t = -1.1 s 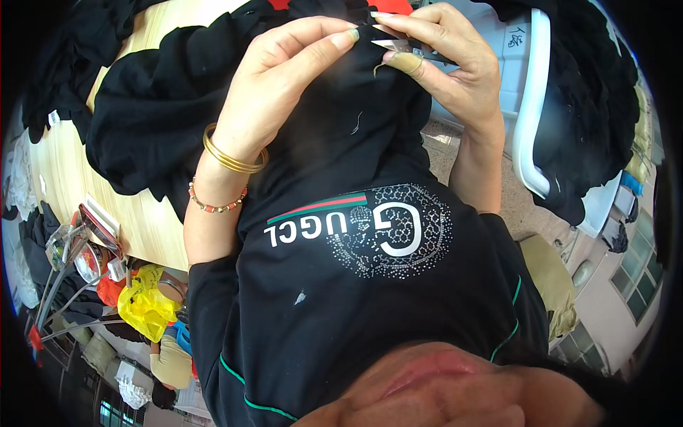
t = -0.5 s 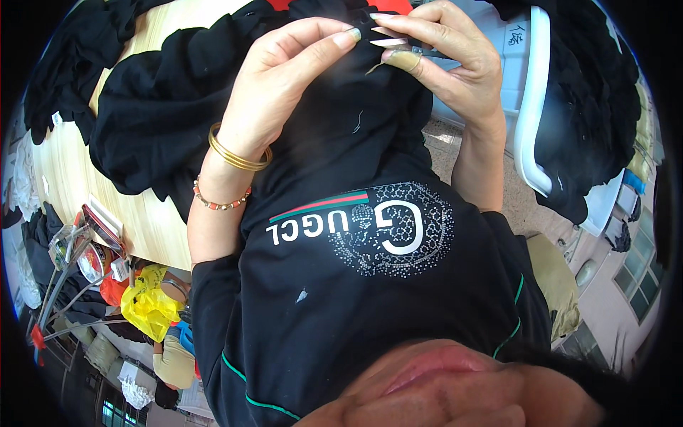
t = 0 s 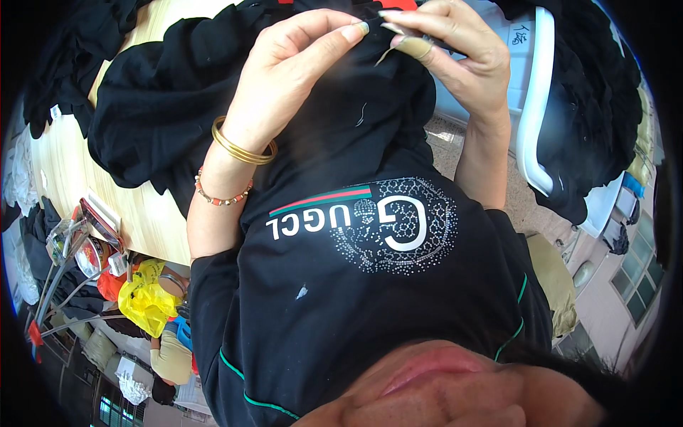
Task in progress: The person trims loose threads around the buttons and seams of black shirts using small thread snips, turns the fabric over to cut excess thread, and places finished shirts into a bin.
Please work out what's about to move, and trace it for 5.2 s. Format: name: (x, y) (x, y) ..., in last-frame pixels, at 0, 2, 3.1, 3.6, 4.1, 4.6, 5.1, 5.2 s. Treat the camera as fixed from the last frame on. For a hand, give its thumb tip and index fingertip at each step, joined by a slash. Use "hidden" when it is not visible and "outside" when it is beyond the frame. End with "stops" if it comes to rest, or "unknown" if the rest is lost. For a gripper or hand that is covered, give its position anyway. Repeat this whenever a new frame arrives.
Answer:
metal thread snips: (418, 33) (485, 35) (429, 29) (358, 33) (416, 68) (558, 113) hidden hidden
black button shirt: (320, 96) (113, 82) (66, 124) stops
black button shirt: hidden (329, 121) (265, 105) (286, 116) (282, 110) (316, 66) outside outside
right hand: (393, 48)/(387, 16) (475, 19)/outside (421, 8)/outside (342, 43)/(333, 20) (389, 80)/(381, 68) (597, 89)/(583, 22) unknown

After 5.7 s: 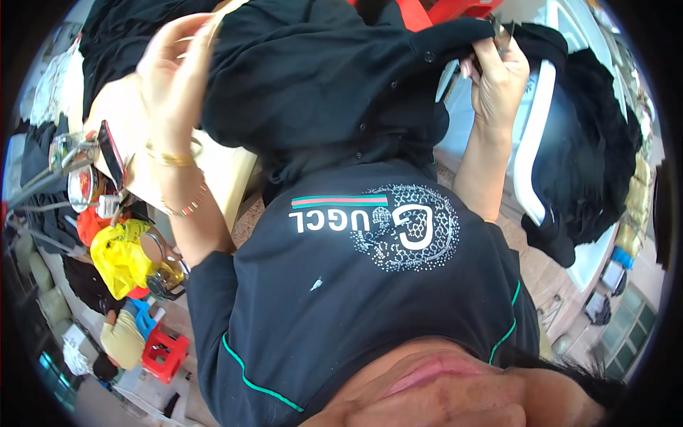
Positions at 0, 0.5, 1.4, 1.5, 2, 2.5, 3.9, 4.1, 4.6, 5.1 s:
metal thread snips: (502, 37) (466, 47) (405, 70) (402, 73) (393, 77) (413, 62) (378, 37) (355, 51) (344, 60) (357, 51)
black button shirt: (326, 85) (379, 86) (332, 130) (332, 132) (338, 136) (335, 115) (330, 103) (326, 116) (330, 121) (339, 119)
left hand: (213, 31)/(209, 21) (390, 100)/(376, 58) (340, 88)/(346, 74) (342, 91)/(351, 78) (348, 92)/(357, 81) (321, 70)/(334, 50) (311, 72)/(316, 42) (304, 81)/(302, 47) (302, 80)/(305, 45) (307, 87)/(300, 58)
right hand: (478, 28)/(468, 23) (475, 21)/(471, 25) (394, 79)/(386, 51) (393, 81)/(383, 55) (389, 86)/(378, 63) (398, 76)/(393, 49) (366, 45)/(360, 22) (347, 57)/(335, 28) (341, 71)/(326, 44) (349, 62)/(337, 42)

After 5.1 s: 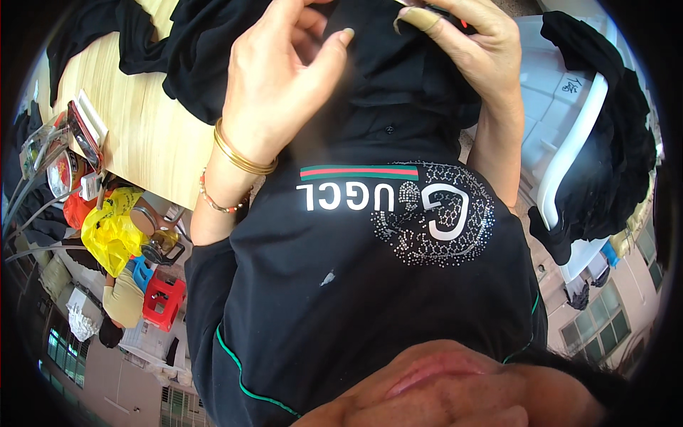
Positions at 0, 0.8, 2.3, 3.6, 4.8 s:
metal thread snips: (418, 5) (379, 132) (358, 56) (522, 44) (466, 44)
black button shirt: (363, 69) (338, 84) (317, 85) outside outside
black button shirt: hidden hidden hidden (341, 53) (310, 52)
left hand: (338, 38)/outside (262, 58)/(273, 38) (289, 43)/(293, 29) unknown
right hand: (404, 17)/outside (380, 144)/(352, 121) (364, 63)/(343, 30) (515, 53)/(521, 29) (462, 49)/(455, 20)

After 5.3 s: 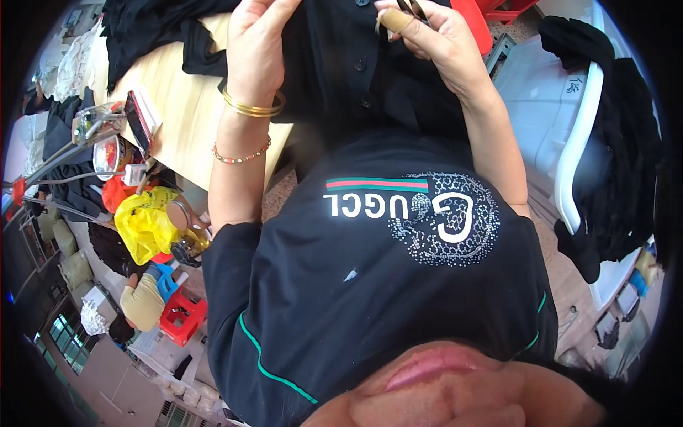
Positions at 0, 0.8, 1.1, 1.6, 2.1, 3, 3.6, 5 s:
metal thread snips: (414, 10) (417, 33) (460, 29) (455, 29) (451, 56) (439, 62) (445, 64) (435, 68)
black button shirt: (347, 59) (356, 74) (370, 59) (378, 69) (389, 94) (376, 100) (389, 105) (377, 102)
left hand: outside outside outside outside (396, 56)/(390, 40) (380, 59)/(375, 57) (386, 73)/(376, 62) (382, 60)/(375, 57)
right hand: (382, 20)/(369, 14) (390, 45)/(383, 42) (428, 33)/(421, 25) (428, 30)/(422, 28) (421, 52)/(415, 48) (418, 74)/(414, 45) (417, 72)/(413, 52) (424, 82)/(415, 55)

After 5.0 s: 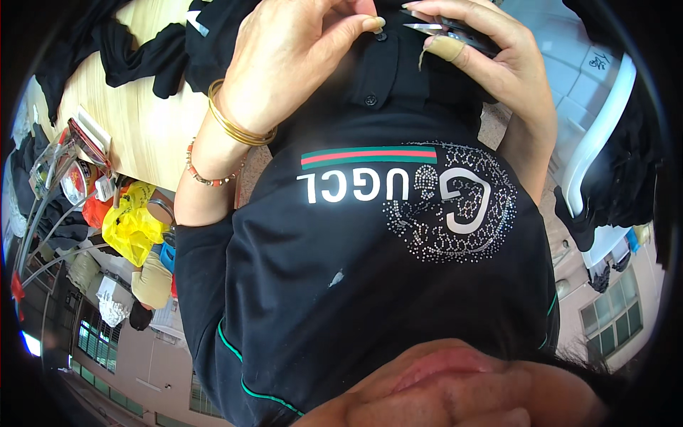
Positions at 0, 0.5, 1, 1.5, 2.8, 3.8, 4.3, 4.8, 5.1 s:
metal thread snips: (446, 31) (435, 37) (417, 39) (430, 34) (416, 51) (423, 44) (412, 46) stops
left hand: (365, 18)/(355, 14) (361, 10)/outside (366, 9)/outside (360, 36)/(343, 9) (320, 45)/(307, 29) (312, 44)/(301, 30) unknown
right hand: (428, 49)/(415, 10) (424, 57)/(409, 20) (414, 52)/(399, 22) (422, 49)/(406, 18) (418, 63)/(405, 32) (419, 55)/(404, 27) (410, 53)/(399, 32) stops

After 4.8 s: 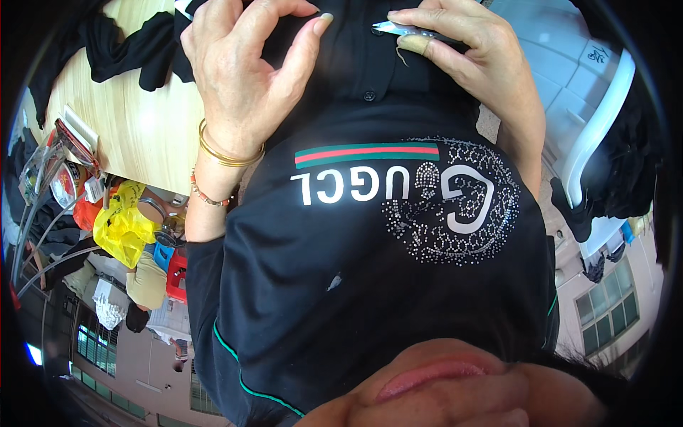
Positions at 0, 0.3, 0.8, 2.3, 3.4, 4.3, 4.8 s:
metal thread snips: (411, 31) (411, 33) (442, 22) (405, 68) (468, 10) outside outside
black button shirt: (352, 62) (353, 63) (366, 70) (350, 65) (366, 31) (352, 42) (354, 48)
right hand: (410, 38)/(398, 17) (409, 40)/(397, 18) (435, 34)/(426, 6) (401, 72)/(389, 52) (438, 14)/outside outside (400, 2)/outside

